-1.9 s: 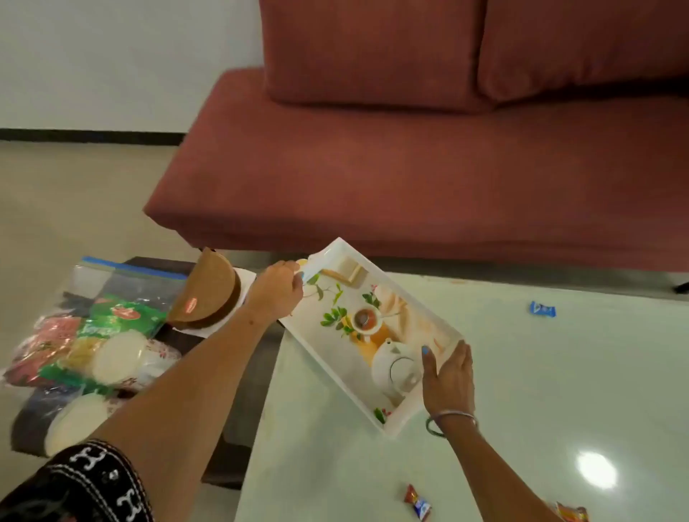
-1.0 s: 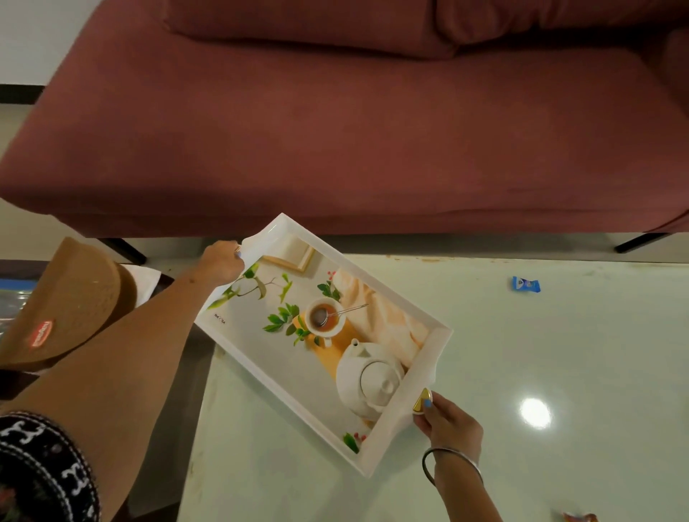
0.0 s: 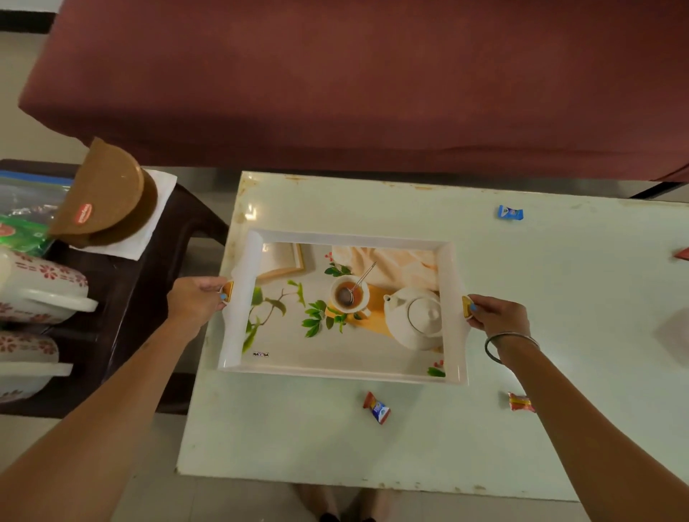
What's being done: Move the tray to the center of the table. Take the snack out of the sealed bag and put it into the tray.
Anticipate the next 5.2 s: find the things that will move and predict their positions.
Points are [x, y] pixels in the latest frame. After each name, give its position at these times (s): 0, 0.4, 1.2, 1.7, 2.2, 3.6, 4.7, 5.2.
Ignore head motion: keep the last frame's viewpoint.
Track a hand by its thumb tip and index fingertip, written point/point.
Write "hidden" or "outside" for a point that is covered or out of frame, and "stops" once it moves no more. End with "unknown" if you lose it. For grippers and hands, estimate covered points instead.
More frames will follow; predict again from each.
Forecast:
white serving tray with tea print: [346, 307] [345, 308] [359, 343] stops
clear zip bag with blue seal: [27, 210] [27, 210] [27, 210] [27, 210] [15, 271] outside [344, 236] [364, 277]
green soya sticks packet: [21, 235] [21, 235] [21, 235] [21, 235] [20, 275] hidden hidden [346, 449]
left hand: [231, 296]/[224, 282] [232, 300]/[225, 283] outside outside outside outside [346, 234]/[346, 246] [361, 231]/[376, 273]
right hand: [468, 310]/[466, 300] [467, 311]/[466, 300] [189, 103]/[208, 100] outside [13, 189]/[49, 178] outside [387, 242]/[356, 252] [394, 220]/[391, 277]

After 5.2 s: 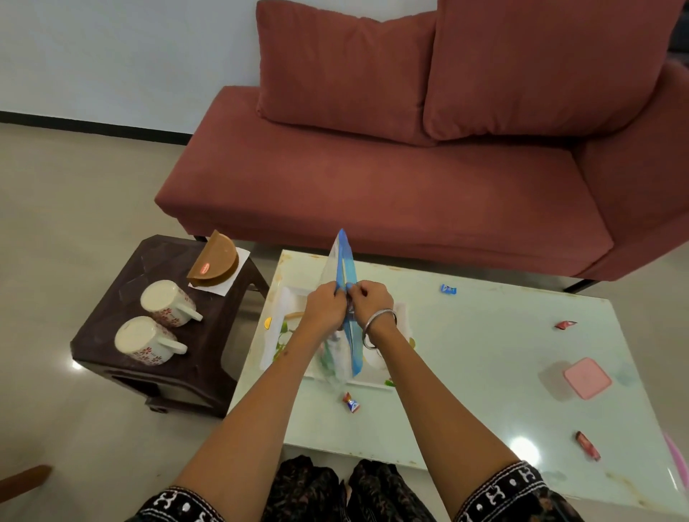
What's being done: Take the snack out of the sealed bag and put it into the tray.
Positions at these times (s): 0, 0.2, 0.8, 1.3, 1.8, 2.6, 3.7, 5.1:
clear zip bag with blue seal: [343, 307] [348, 309] [338, 317] [352, 309] [355, 331] [335, 299] [333, 326] [291, 287]
orange and black snack packet: hidden hidden [334, 309] [335, 307] [338, 323] [395, 238] [407, 357] [411, 364]
green soya sticks packet: [328, 361] [325, 360] [315, 357] [324, 346] [318, 381] [323, 322] [320, 340] [390, 253]
left hand: [340, 285]/[344, 300] [337, 288]/[342, 303] [296, 298]/[302, 292] [305, 308]/[318, 284] [321, 320]/[329, 291] [294, 295]/[300, 272] [293, 320]/[301, 296] [254, 288]/[260, 262]
right hand: [351, 283]/[349, 301] [353, 286]/[352, 301] [392, 304]/[391, 304] [409, 297]/[411, 290] [331, 333]/[345, 340] [447, 214]/[433, 208] [438, 348]/[441, 352] [411, 234]/[402, 230]

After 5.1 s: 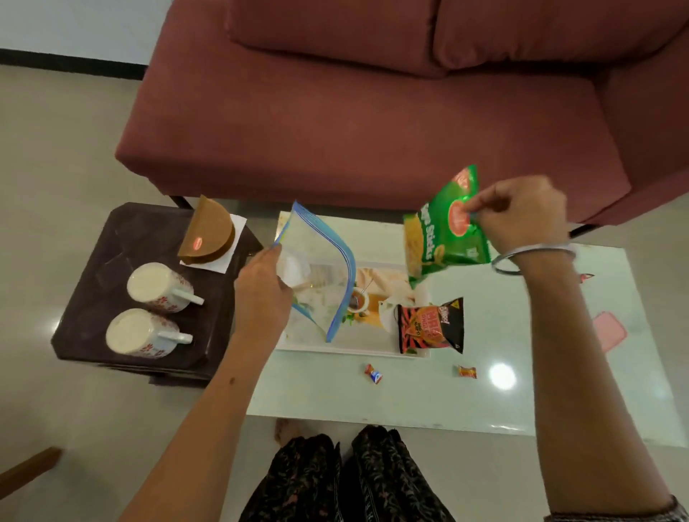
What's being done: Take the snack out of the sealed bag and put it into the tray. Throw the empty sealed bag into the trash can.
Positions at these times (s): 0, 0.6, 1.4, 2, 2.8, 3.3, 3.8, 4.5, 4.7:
clear zip bag with blue seal: [318, 271] [335, 275] [387, 314] [424, 331] [554, 342] outside outside outside outside
green soya sticks packet: [445, 229] [409, 282] [425, 285] stops
left hand: [275, 278]/[276, 244] [290, 277]/[298, 248] [315, 278]/[347, 263] [429, 305]/[368, 274] [530, 320]/[529, 312] outside outside outside outside
right hand: [478, 207]/[464, 202] [429, 277]/[423, 276] [424, 257]/[406, 283] [417, 276]/[409, 279] [600, 312]/[493, 302] outside outside outside outside

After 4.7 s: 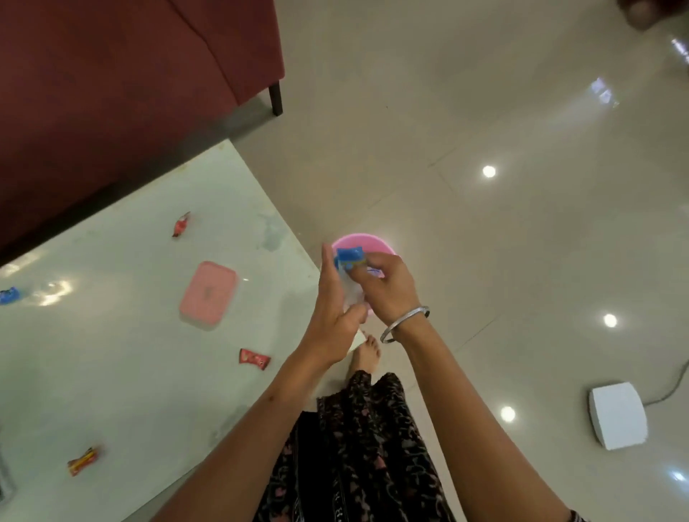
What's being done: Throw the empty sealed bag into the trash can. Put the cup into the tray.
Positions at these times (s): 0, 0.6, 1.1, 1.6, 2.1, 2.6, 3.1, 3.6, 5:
left hand: [363, 297]/[335, 243] [338, 261]/[338, 250] [254, 224]/[232, 212] outside outside outside outside outside outside
right hand: [351, 263]/[345, 263] [358, 273]/[362, 252] [313, 191]/[316, 180] outside outside outside outside outside outside

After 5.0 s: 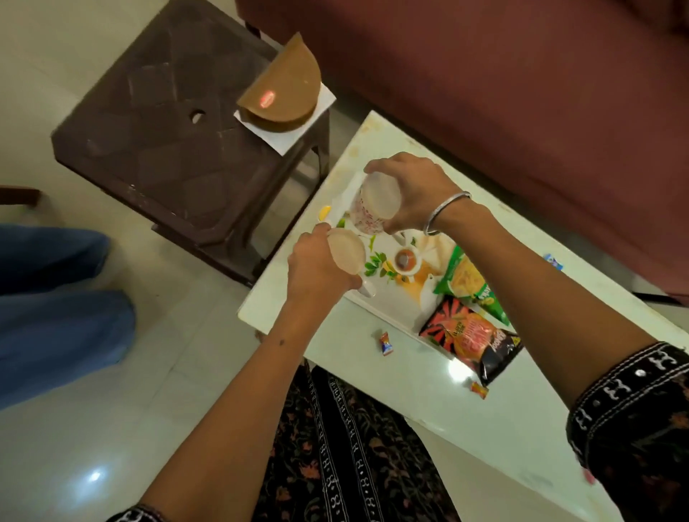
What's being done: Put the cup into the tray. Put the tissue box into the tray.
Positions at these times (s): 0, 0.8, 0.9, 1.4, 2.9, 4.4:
white mug with red flowers: [376, 202] [423, 249] [424, 250] [421, 253] [424, 244] [424, 244]
white mug with red flowers: [344, 254] [410, 287] [410, 288] [410, 290] [406, 294] [406, 294]
brown semicircular tissue holder: [282, 88] [282, 88] [282, 88] [282, 88] [282, 88] [369, 174]
left hand: [368, 284]/[335, 234] [429, 313]/[398, 268] [428, 313]/[398, 268] [427, 311]/[398, 268] [253, 128]/[253, 130] [358, 179]/[359, 174]
right hand: [385, 235]/[374, 173] [436, 273]/[418, 227] [438, 274]/[417, 229] [437, 278]/[413, 235] [340, 136]/[344, 129] [375, 177]/[386, 172]

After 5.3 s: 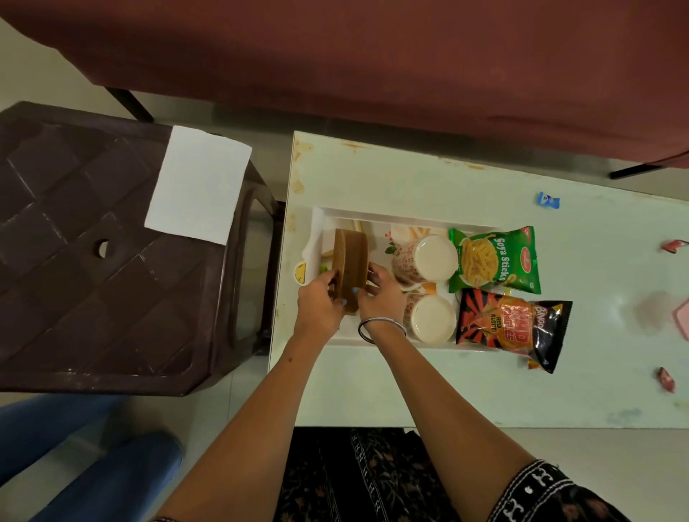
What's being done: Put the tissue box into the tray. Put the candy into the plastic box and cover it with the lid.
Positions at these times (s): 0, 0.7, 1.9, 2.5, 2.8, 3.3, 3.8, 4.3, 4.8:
white paper tissue: [199, 184] [208, 186] [356, 250] [352, 267] [348, 275] stops
left hand: [346, 298]/[340, 272] [171, 189]/[139, 183] [331, 276]/[332, 265] [346, 298]/[348, 291] [343, 318]/[341, 303] [345, 331]/[344, 320] [314, 298]/[308, 293] [293, 277]/[284, 279] [305, 279]/[296, 268]
right hand: [357, 294]/[362, 267] [233, 207]/[256, 211] [354, 271]/[365, 272] [364, 300]/[359, 287] [363, 313]/[357, 302] [407, 309]/[400, 309] [608, 330]/[597, 317] [540, 306]/[535, 308] [524, 290]/[517, 296]

